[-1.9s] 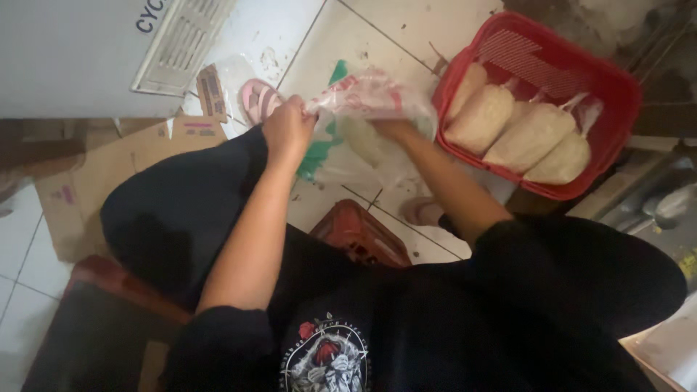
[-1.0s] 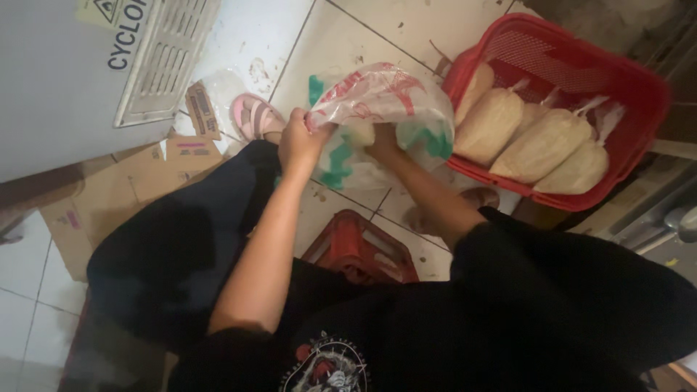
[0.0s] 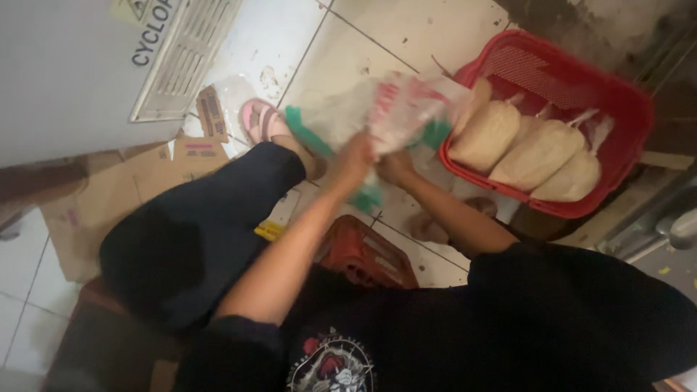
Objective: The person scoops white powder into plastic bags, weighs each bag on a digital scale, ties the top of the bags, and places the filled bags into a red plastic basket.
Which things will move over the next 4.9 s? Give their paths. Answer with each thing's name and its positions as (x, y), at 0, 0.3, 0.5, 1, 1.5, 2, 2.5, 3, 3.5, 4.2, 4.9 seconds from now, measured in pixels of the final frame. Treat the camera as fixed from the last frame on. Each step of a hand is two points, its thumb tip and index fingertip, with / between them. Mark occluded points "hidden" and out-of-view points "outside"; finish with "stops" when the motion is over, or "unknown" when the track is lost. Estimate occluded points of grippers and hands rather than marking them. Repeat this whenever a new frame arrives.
translucent carrier bag with green handles and red print: (376, 125) (380, 128) (387, 135) (380, 96) (365, 73) (367, 75) (346, 124) (371, 122) (375, 131) (370, 132) (378, 132)
tied bag of white powder: (382, 125) (388, 121) (400, 131) (385, 151) (372, 127) (402, 121) (401, 185) (387, 121) (382, 142) stops
left hand: (369, 154)/(372, 140) (402, 169)/(411, 152) (406, 175)/(413, 158) (370, 166)/(312, 128) (352, 137)/(312, 129) (332, 91)/(337, 92) (362, 118)/(359, 105) (348, 126)/(351, 116) (334, 119)/(333, 109) (330, 114)/(330, 107) (337, 117)/(337, 105)
right hand: (367, 168)/(373, 142) (379, 170)/(392, 143) (384, 167)/(399, 139) (387, 132)/(402, 110) (379, 129)/(402, 90) (406, 119)/(427, 84) (397, 157)/(393, 128) (390, 119)/(407, 104) (523, 117)/(567, 103) (537, 164)/(585, 157) (546, 124)/(558, 122)

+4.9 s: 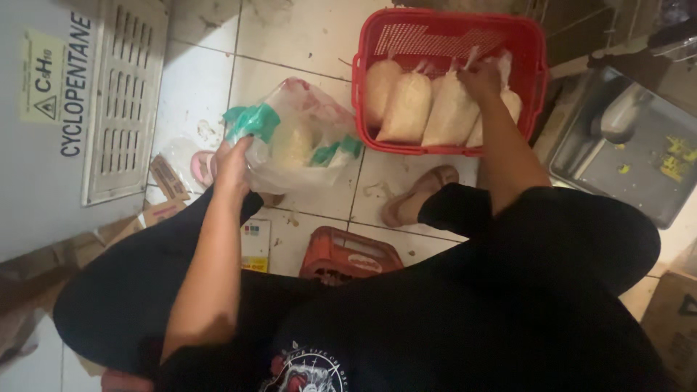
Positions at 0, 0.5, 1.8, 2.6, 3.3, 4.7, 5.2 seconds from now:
translucent carrier bag with green handles and red print: (296, 136) (291, 129) (285, 125) (290, 130) (292, 126) (294, 123) (296, 124)
tied bag of white powder: (451, 109) (458, 101) (293, 125) stops
tied bag of white powder: (406, 108) (406, 108) (406, 108) (413, 99) (420, 68) (395, 85) (394, 86)
left hand: (249, 137)/(248, 127) (248, 127)/(244, 120) (233, 128)/(230, 116) (245, 131)/(234, 127) (243, 128)/(240, 117) (239, 123)/(241, 116) (244, 128)/(246, 123)
right hand: (459, 69)/(471, 64) (479, 64)/(483, 64) (257, 119)/(257, 119) (397, 105)/(443, 74) (427, 71)/(423, 40) (390, 94)/(408, 76) (374, 94)/(411, 72)

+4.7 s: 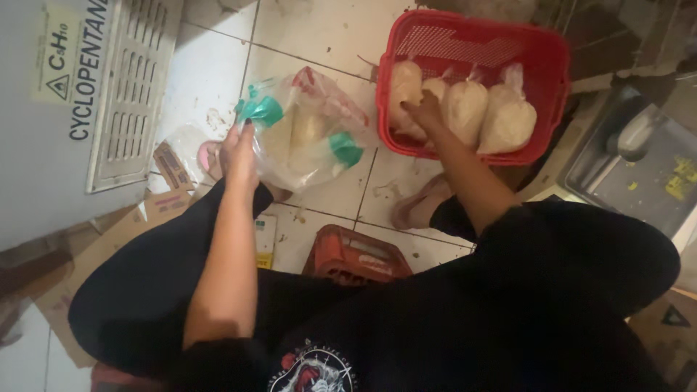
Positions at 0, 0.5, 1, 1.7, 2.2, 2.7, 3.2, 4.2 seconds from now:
translucent carrier bag with green handles and red print: (305, 128) (307, 129) (306, 130) (304, 128) (301, 129) (300, 125) (289, 116) (303, 128)
tied bag of white powder: (406, 96) (404, 95) (404, 94) (404, 96) (428, 91) (397, 106) (309, 135) (310, 136)
tied bag of white powder: (465, 111) (465, 111) (465, 111) (465, 111) (465, 111) (465, 111) (465, 111) (453, 124)
left hand: (249, 125)/(251, 118) (253, 131)/(255, 126) (253, 130)/(256, 126) (253, 131)/(255, 129) (260, 129)/(256, 120) (283, 144)/(229, 141) (286, 162)/(287, 163) (265, 151)/(251, 141)
right hand: (400, 105)/(419, 87) (384, 102)/(422, 83) (387, 104)/(417, 86) (396, 100)/(414, 87) (433, 81)/(435, 75) (409, 95)/(400, 89) (308, 121)/(308, 118) (445, 87)/(468, 66)

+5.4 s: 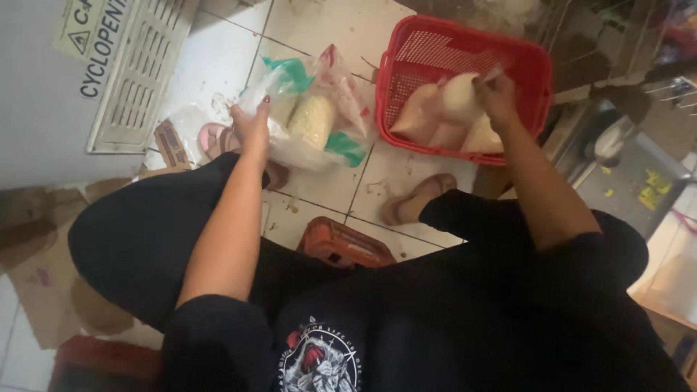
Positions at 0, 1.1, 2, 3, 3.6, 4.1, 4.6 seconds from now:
translucent carrier bag with green handles and red print: (307, 114) (304, 106) (312, 105) (303, 111) (291, 104) (296, 110) (296, 113)
tied bag of white powder: (460, 100) (285, 110) (293, 102) stops
tied bag of white powder: (417, 113) (417, 113) (424, 123) (448, 80) (285, 130) (286, 118) (304, 122)
left hand: (267, 103)/(244, 103) (261, 96)/(250, 90) (262, 102)/(255, 99) (283, 122)/(232, 124) (306, 143)/(301, 146) (291, 148)/(293, 146) (259, 144)/(274, 152)
right hand: (475, 82)/(478, 83) (286, 83)/(291, 80) (435, 88)/(443, 89) (484, 56)/(484, 62) (356, 78)/(354, 76) (323, 83)/(316, 87) (338, 83)/(352, 63)

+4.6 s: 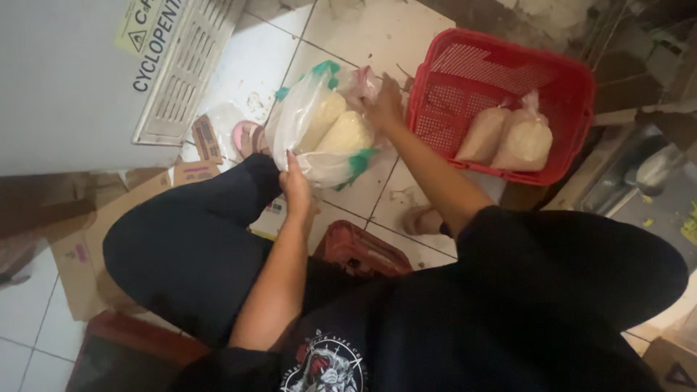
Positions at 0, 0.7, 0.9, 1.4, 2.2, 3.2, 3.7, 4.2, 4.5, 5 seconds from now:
translucent carrier bag with green handles and red print: (325, 125) (342, 135) (349, 139) (344, 135) (366, 138) (355, 145) (361, 139) (354, 127) stops
left hand: (288, 156)/(302, 163) (289, 132)/(298, 122) (300, 119)/(307, 124) (286, 128)/(290, 126) (350, 135)/(354, 133) (301, 125)/(307, 135) (310, 122)/(315, 129) (315, 140)/(311, 127) (304, 137)/(285, 122) (309, 144)/(285, 122)
right hand: (368, 96)/(383, 77) (396, 135)/(398, 125) (402, 150)/(403, 140) (382, 101)/(393, 84) (392, 93)/(391, 95) (423, 13)/(431, 7) (361, 83)/(364, 83) (388, 51)/(390, 57) (489, 83)/(502, 63) (497, 143)/(538, 115)

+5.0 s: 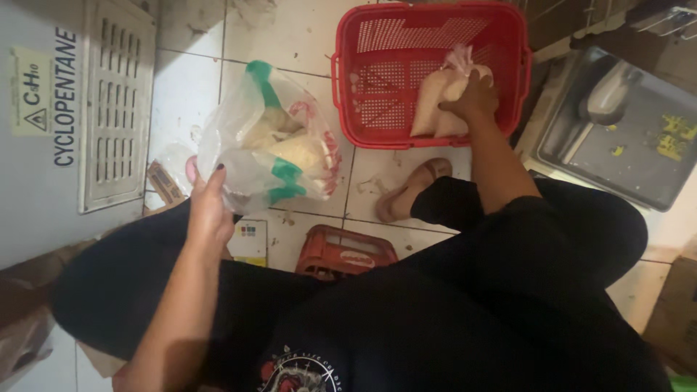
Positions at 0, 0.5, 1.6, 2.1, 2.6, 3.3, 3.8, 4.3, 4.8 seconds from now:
translucent carrier bag with green handles and red print: (267, 139) (275, 137) (261, 132) (254, 136) (254, 136) (258, 140) (273, 117) (266, 112) (261, 133)
small tied bag of white powder: (463, 100) (402, 105) (390, 97) stops
tied bag of white powder: hidden (474, 102) (466, 98) (404, 47) (244, 109) (301, 120) (306, 110) stops
tied bag of white powder: (430, 102) (430, 102) (430, 102) (430, 102) (430, 102) (430, 102) (445, 98) (447, 79) (402, 43)
left hand: (225, 172)/(199, 154) (221, 161)/(206, 144) (224, 150)/(205, 135) (209, 138)/(196, 136) (211, 146)/(204, 140) (201, 155)/(200, 151) (207, 142)/(211, 130) (204, 144)/(205, 131) (222, 135)/(212, 131)
right hand: (441, 109)/(476, 69) (396, 96)/(418, 59) (464, 85)/(495, 52) (408, 49)/outside (253, 138)/(256, 107) (331, 133)/(320, 120) (443, 98)/(451, 86) (449, 73)/(464, 59) (407, 33)/outside

